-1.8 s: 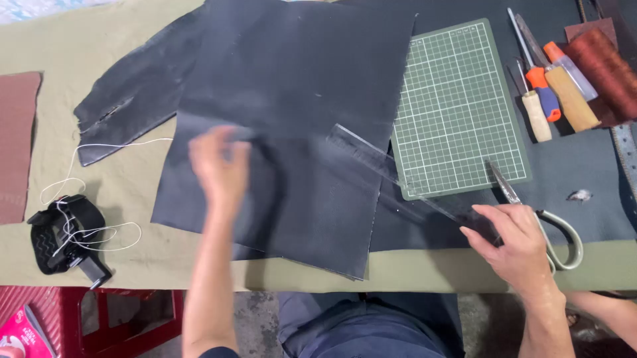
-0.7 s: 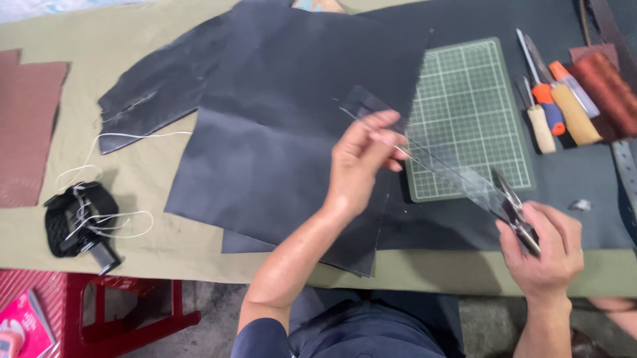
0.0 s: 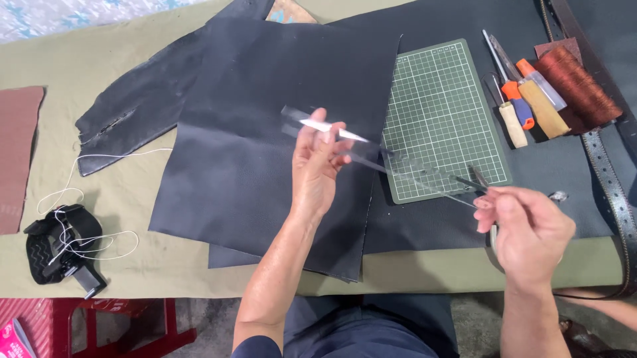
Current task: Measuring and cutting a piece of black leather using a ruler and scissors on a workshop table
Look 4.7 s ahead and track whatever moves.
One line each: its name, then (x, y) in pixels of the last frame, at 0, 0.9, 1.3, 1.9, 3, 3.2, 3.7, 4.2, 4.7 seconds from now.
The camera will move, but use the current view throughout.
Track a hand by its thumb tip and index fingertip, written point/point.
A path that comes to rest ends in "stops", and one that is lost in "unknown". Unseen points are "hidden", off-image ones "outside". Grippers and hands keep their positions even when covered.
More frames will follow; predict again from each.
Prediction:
clear plastic ruler: (388, 162) (326, 126) (355, 179) (406, 176) (419, 123) (377, 147) (278, 217) (293, 215) (293, 215)
left hand: (331, 135)/(322, 111) (333, 114)/(330, 98) (399, 169)/(411, 152) (417, 128)/(413, 121) (382, 62)/(385, 52) (312, 82)/(349, 88) (200, 202)/(195, 189) (180, 202)/(172, 187) (343, 183)/(345, 169)
right hand: (499, 197)/(495, 190) (438, 226)/(432, 213) (472, 189)/(484, 164) (418, 196)/(413, 180) (444, 165)/(431, 162) (412, 177)/(403, 179) (377, 128)/(396, 108) (368, 82)/(369, 79) (502, 129)/(522, 109)

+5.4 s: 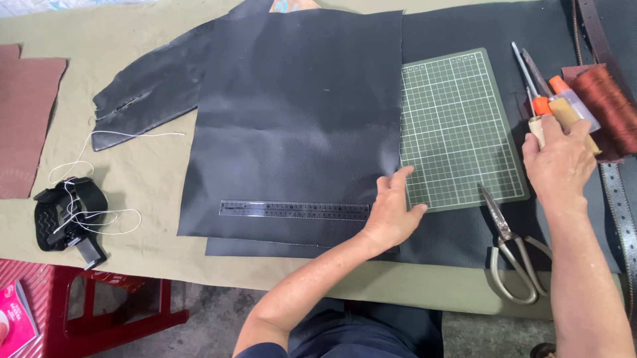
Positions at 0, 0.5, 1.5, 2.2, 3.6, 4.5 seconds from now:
clear plastic ruler: (297, 210) (297, 210) (307, 210) (314, 237) (324, 243) (333, 237)
green gridded cutting mat: (458, 131) (477, 122) (485, 121) stops
left hand: (423, 206)/(410, 168) (425, 183)/(425, 145) (289, 228)/(290, 204) (302, 243)/(305, 231) (335, 249)/(339, 228) (298, 241)/(304, 235)
right hand: (529, 139)/(545, 121) (543, 138)/(555, 117) (358, 229)/(356, 205) (382, 256)/(380, 242) (397, 259)/(396, 238) (404, 254)/(403, 235)

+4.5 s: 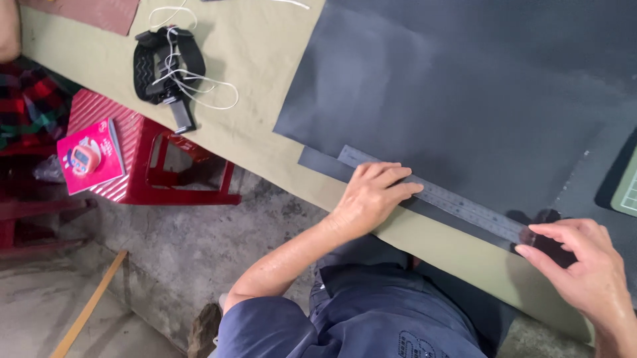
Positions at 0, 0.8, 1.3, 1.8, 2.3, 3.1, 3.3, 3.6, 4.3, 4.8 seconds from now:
clear plastic ruler: (433, 196) (446, 202) (446, 202) (436, 199) (427, 192) outside outside outside outside outside
rectangular black leather sheet: (463, 85) (463, 85) (446, 90) (462, 38) stops
left hand: (404, 189)/(418, 187) (347, 158)/(347, 145) (298, 107)/(289, 75) (345, 152)/(343, 131) (351, 148)/(348, 132) outside outside outside outside outside
right hand: (523, 250)/(532, 230) (563, 220)/(562, 241) (569, 207)/(581, 204) (537, 231)/(553, 210) (511, 247)/(526, 227) outside outside outside (605, 207)/outside (598, 215)/outside

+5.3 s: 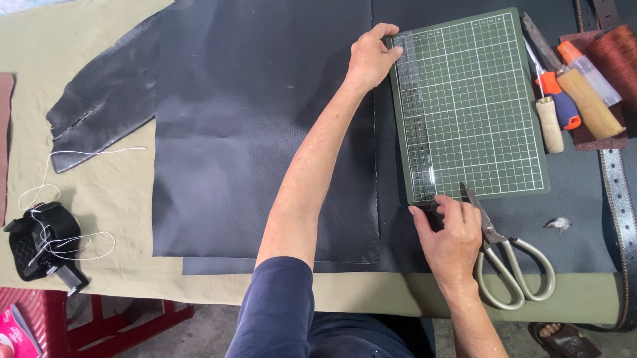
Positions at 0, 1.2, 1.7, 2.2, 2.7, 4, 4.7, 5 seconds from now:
clear plastic ruler: (414, 119) (415, 119) (414, 118) (415, 116) (417, 107) (271, 241) stops
rectangular black leather sheet: (264, 123) (264, 123) (264, 123) (264, 123) (264, 123) (264, 123) (271, 125) (297, 130)
left hand: (398, 51)/(398, 32) (395, 51)/(402, 33) (393, 49)/(401, 34) (399, 44)/(403, 23) (401, 56)/(407, 37) (178, 194)/(161, 183) (166, 87)/(164, 83) (198, 44)/(198, 34)
right hand: (415, 207)/(438, 199) (415, 210)/(438, 202) (414, 208)/(436, 202) (416, 208)/(436, 203) (419, 214)/(437, 199) (370, 175)/(376, 153) (346, 45)/(346, 50) (417, 97)/(407, 75)

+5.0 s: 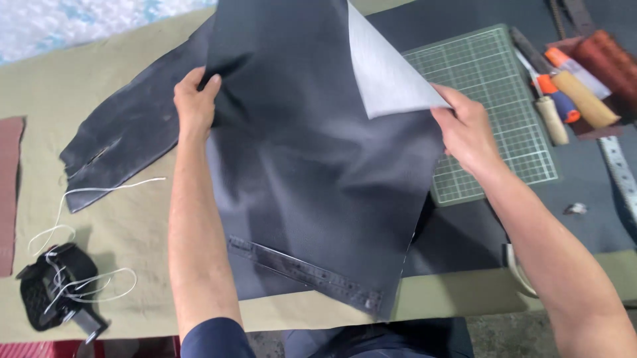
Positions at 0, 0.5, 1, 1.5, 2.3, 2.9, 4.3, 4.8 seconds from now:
rectangular black leather sheet: (318, 149) (387, 145) (416, 144) (406, 141) (415, 143) (417, 132) (424, 133) (424, 133)
large metal scissors with pale handles: (513, 259) (513, 259) (513, 259) (530, 235) (542, 139) (550, 68) hidden hidden
brown semicircular template with blue lettering: (253, 86) (253, 86) (253, 86) (253, 86) (253, 86) (253, 86) (262, 105) (213, 119)
left hand: (218, 78)/(217, 69) (365, 6)/outside (294, 123)/(277, 104) (252, 126)/(232, 114) (254, 122)/(243, 116) (247, 111)/(238, 102) (256, 127)/(226, 117) (176, 132)/(176, 133)
right hand: (435, 107)/(422, 89) (552, 202)/(547, 182) (565, 214)/(564, 202) (542, 259)/(555, 239) unknown

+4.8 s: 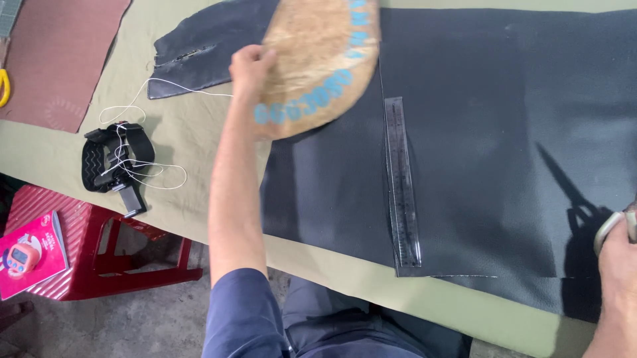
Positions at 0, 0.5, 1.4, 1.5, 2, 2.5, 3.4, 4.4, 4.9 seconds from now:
clear plastic ruler: (402, 182) (402, 182) (401, 168) (403, 169) (407, 171) (381, 162) (378, 158) (324, 149) (322, 153)
rectangular black leather sheet: (527, 144) (527, 144) (527, 144) (539, 134) (547, 151) (526, 145) (513, 132) (513, 132) (518, 147)
large metal scissors with pale handles: hidden (622, 233) (599, 239) (590, 237) (591, 242) (623, 250) (615, 253) (507, 224) (551, 261)
brown semicircular template with blue lettering: (314, 55) (288, 53) stops
left hand: (274, 54)/(272, 56) (380, 73)/(369, 51) (396, 170)/(383, 137) (398, 179)/(385, 144) (393, 180)/(388, 146) (367, 171)/(364, 144) (361, 199)/(355, 168) (333, 161)/(314, 132) (549, 62)/(545, 36)

